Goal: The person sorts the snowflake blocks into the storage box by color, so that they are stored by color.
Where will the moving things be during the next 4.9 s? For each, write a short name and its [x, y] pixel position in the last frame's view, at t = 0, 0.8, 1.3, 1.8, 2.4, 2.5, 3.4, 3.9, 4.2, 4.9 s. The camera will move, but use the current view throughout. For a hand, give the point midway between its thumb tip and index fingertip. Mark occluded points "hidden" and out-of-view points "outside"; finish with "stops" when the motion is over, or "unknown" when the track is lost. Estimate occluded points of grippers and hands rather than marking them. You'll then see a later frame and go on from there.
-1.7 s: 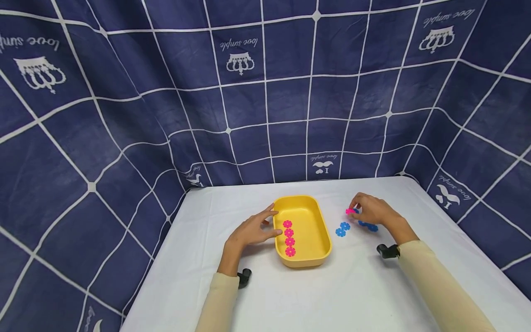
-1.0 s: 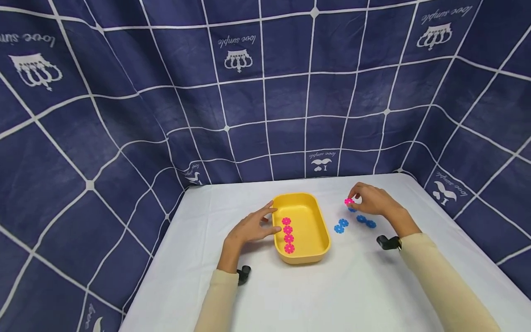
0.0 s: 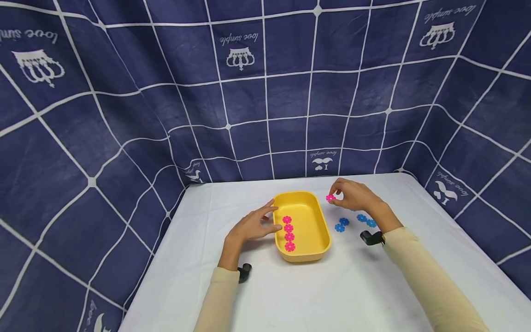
pink snowflake block: [330, 197] [308, 196] [299, 198] [289, 199] [284, 200] [285, 200] [286, 206] [286, 211] stops
right hand: [330, 202] [306, 200] [297, 201] [287, 202] [283, 203] [283, 203] [284, 210] stops

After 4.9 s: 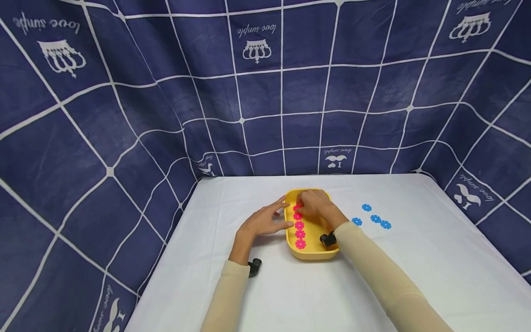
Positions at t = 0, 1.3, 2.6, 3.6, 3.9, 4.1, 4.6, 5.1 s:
right hand: [296, 210] [298, 195] [339, 198] [352, 209] [351, 213] [351, 217] [350, 229] [350, 229]

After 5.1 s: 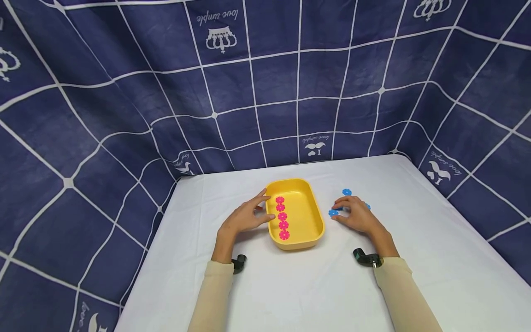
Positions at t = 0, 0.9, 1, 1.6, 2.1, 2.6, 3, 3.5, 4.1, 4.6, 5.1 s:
blue snowflake block: [334, 213] [331, 210] [330, 208] [331, 190] [330, 184] [326, 184] [317, 182] [302, 178] [294, 179] [291, 179] [287, 185]
right hand: [332, 216] [330, 213] [330, 211] [331, 192] [331, 185] [326, 186] [317, 183] [300, 181] [292, 182] [289, 182] [285, 187]

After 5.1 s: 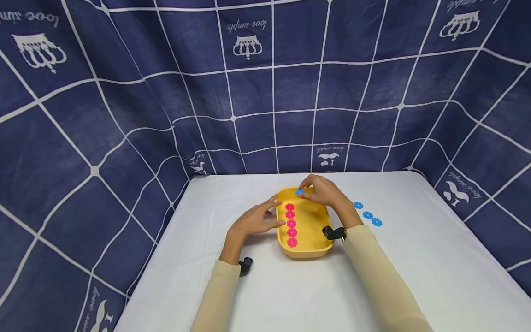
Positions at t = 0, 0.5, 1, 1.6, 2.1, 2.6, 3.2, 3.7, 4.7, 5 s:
blue snowflake block: [300, 192] [299, 197] [298, 202] [299, 205] stops
right hand: [297, 195] [296, 200] [297, 204] [297, 209] [297, 210] [295, 202] [291, 193] [294, 193] [324, 193] [334, 194]

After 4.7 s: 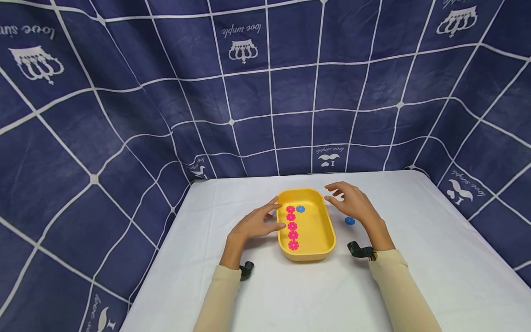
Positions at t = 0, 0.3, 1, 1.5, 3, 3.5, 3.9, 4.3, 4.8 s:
blue snowflake block: [350, 220] [350, 220] [350, 220] [350, 220] [350, 220] [350, 219] [350, 216] [350, 212] [353, 206]
right hand: [324, 195] [334, 196] [349, 195] [351, 198] [348, 224] [349, 222] [349, 220] [349, 217] [352, 209]

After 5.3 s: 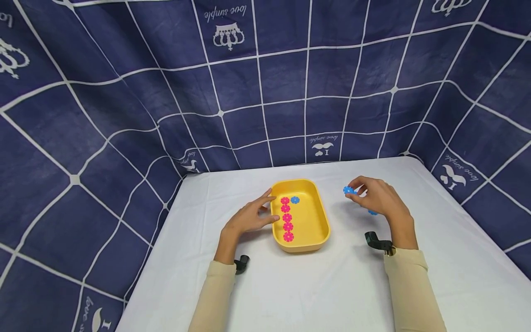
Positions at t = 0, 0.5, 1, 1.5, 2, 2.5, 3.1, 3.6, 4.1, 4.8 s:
blue snowflake block: [348, 190] [346, 191] [337, 192] [323, 196] [305, 203] [299, 202] [293, 200] [293, 202] [294, 206] [296, 207]
right hand: [348, 193] [346, 193] [336, 195] [321, 200] [303, 207] [296, 205] [290, 203] [291, 205] [291, 209] [294, 211]

